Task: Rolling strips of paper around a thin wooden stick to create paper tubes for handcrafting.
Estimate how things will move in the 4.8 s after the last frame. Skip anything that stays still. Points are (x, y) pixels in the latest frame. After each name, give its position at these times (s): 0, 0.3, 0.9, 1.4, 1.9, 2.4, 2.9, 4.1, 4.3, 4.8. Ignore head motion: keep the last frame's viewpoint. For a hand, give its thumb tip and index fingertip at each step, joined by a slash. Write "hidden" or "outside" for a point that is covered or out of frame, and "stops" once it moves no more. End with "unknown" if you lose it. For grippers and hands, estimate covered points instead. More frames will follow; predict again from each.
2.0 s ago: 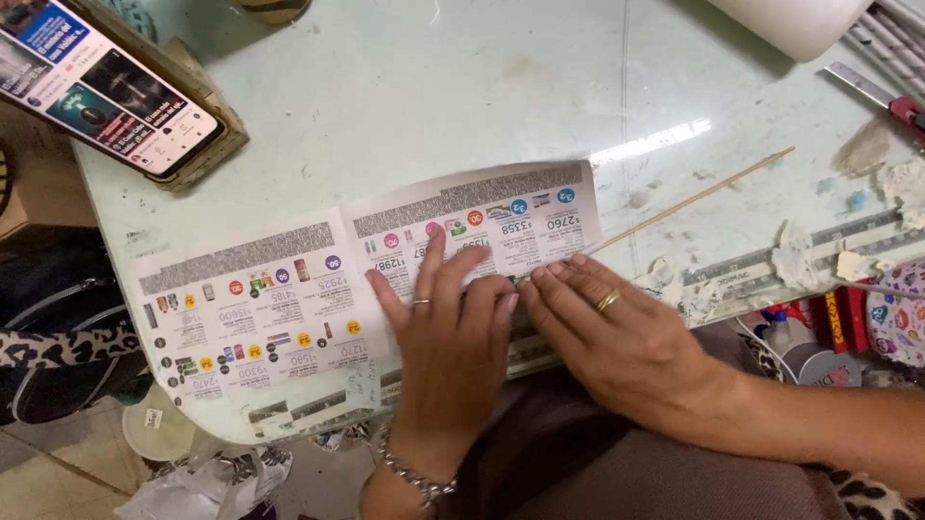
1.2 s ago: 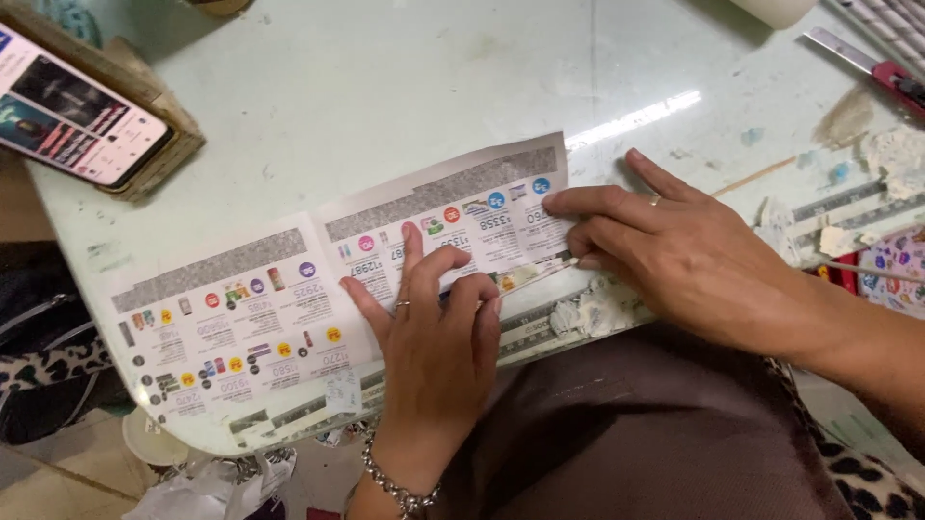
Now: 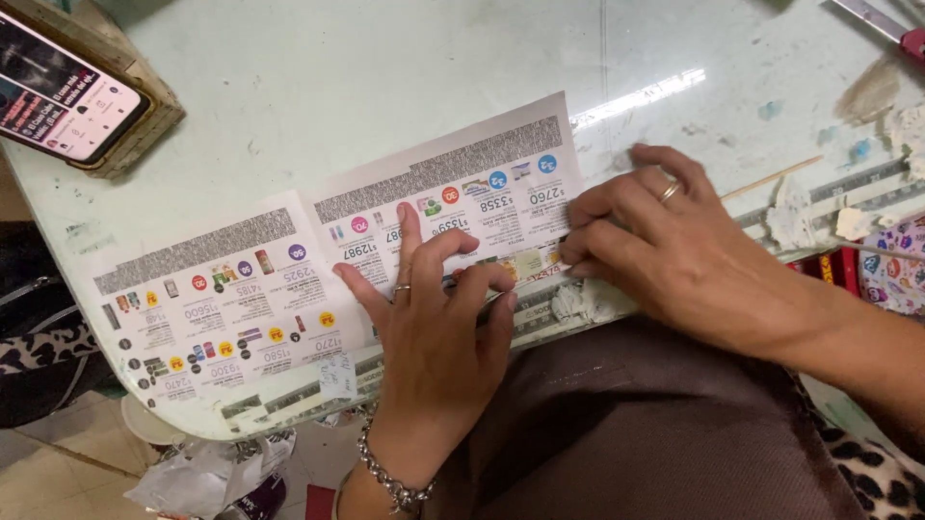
printed flyer paper strip: (327, 272) (330, 265) (337, 289) (339, 290) (342, 295) (345, 325) (347, 318) (326, 305) (328, 308) (301, 336)
thin wooden stick: (672, 217) (676, 219) (674, 207) (679, 213) (681, 218) (666, 194) (668, 199) (625, 209) (613, 212) (657, 174)
left hand: (501, 294)/(508, 296) (507, 294)/(511, 296) (529, 286)/(537, 293) (540, 293)/(543, 293) (537, 288)/(540, 296) (530, 307)/(546, 287) (540, 312)/(538, 286) (533, 301)/(523, 262) (535, 302)/(514, 236) (547, 306)/(521, 235)
right hand: (583, 276)/(569, 243) (593, 259)/(582, 244) (573, 290)/(557, 269) (589, 294)/(574, 266) (585, 262)/(570, 257) (555, 268)/(570, 256) (547, 254)/(577, 243) (558, 291)/(537, 257) (550, 293)/(534, 254) (586, 302)/(548, 257)

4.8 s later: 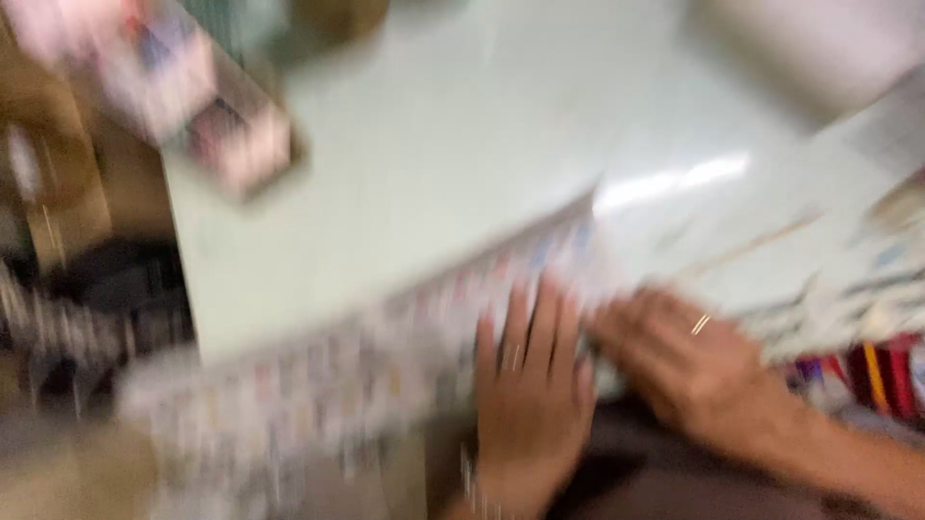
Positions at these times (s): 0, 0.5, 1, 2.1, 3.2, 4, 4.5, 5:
printed flyer paper strip: (383, 361) (489, 329) (493, 330) (481, 338) (435, 317) (401, 335) (399, 330) (399, 324)
thin wooden stick: (694, 272) (657, 297) (664, 298) (664, 312) (653, 309) (644, 302) (635, 299) (633, 295)
left hand: (591, 370)/(575, 305) (583, 367)/(573, 303) (593, 375)/(574, 310) (587, 369)/(568, 307) (520, 346)/(483, 286) (500, 342)/(483, 280) (497, 340)/(478, 278) (489, 337)/(460, 282)
right hand: (627, 369)/(598, 326) (713, 284)/(687, 273) (749, 264)/(727, 258) (612, 403)/(588, 352) (590, 386)/(571, 341) (573, 387)/(560, 337) (550, 391)/(553, 333) (542, 397)/(543, 344)

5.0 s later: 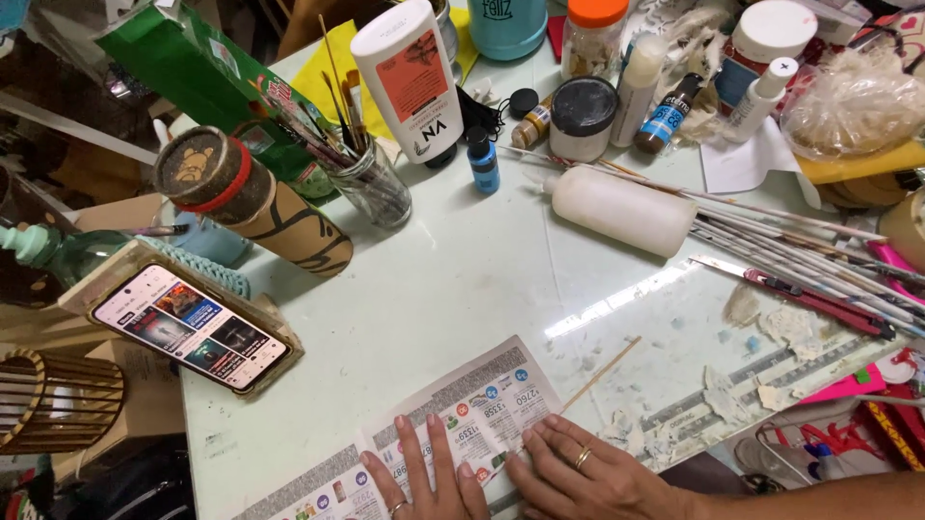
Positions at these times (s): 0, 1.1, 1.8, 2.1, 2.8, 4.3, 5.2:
printed flyer paper strip: (383, 474) (383, 481) (384, 501) (383, 493) (394, 461) (385, 472) (383, 478)
thin wooden stick: (568, 404) (577, 398) (559, 404) (553, 401) (577, 384) (550, 389) (541, 393)
left hand: (465, 469)/(433, 423) (508, 466)/(499, 411) (500, 460)/(489, 409) (493, 457)/(484, 406) (487, 447)/(467, 392) (457, 435)/(421, 393) (453, 437)/(414, 396)
right hand: (516, 517)/(507, 465) (562, 475)/(517, 438) (555, 465)/(519, 441) (551, 457)/(514, 437) (547, 471)/(520, 436) (491, 514)/(491, 438) (488, 512)/(485, 446)

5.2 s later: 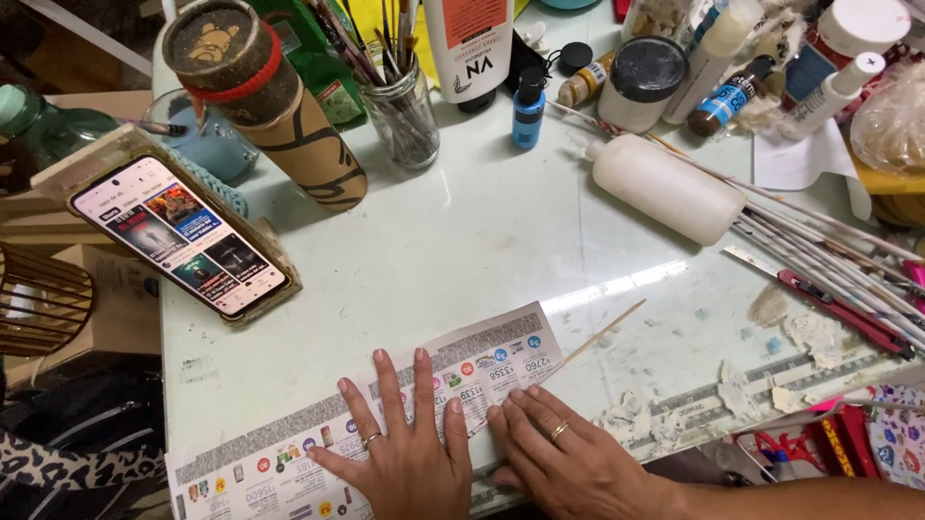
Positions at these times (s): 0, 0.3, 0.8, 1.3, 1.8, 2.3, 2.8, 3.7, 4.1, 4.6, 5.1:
printed flyer paper strip: (379, 430) (377, 430) (369, 429) (362, 432) (359, 445) (364, 429) (357, 435) (383, 408) (372, 410) stops
thin wooden stick: (556, 367) (555, 367) (548, 365) (539, 369) (524, 370) (508, 371) (517, 361) (545, 336) (537, 338) (533, 338) (528, 339)
left hand: (455, 399)/(421, 351) (457, 398)/(419, 351) (452, 399)/(416, 351) (448, 401)/(410, 352) (438, 391)/(401, 349) (430, 391)/(397, 348) (428, 390)/(394, 346) (393, 402)/(354, 363) (386, 402)/(346, 360) (379, 400)/(337, 358) (375, 398)/(333, 356)
right hand: (486, 479)/(491, 413) (483, 478)/(489, 412) (479, 485)/(480, 414) (471, 469)/(474, 415) (474, 477)/(462, 407) (464, 460)/(462, 409) (465, 477)/(462, 401) (457, 468)/(466, 394) (455, 474)/(460, 402) (439, 484)/(456, 399) (432, 488)/(451, 398)

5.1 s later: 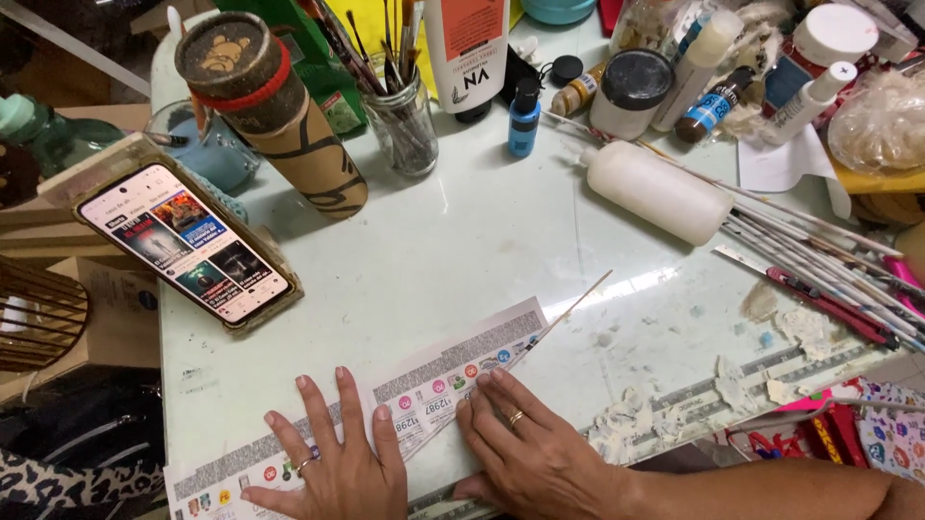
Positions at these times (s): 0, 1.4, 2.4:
printed flyer paper strip: (373, 419) (332, 466) outside
thin wooden stick: (532, 345) (522, 361) (446, 467)
left hand: (381, 408)/(339, 368) (407, 471)/(391, 471) (263, 519)/outside
right hand: (443, 496)/(458, 405) (429, 429)/(449, 441) (487, 489)/(452, 475)

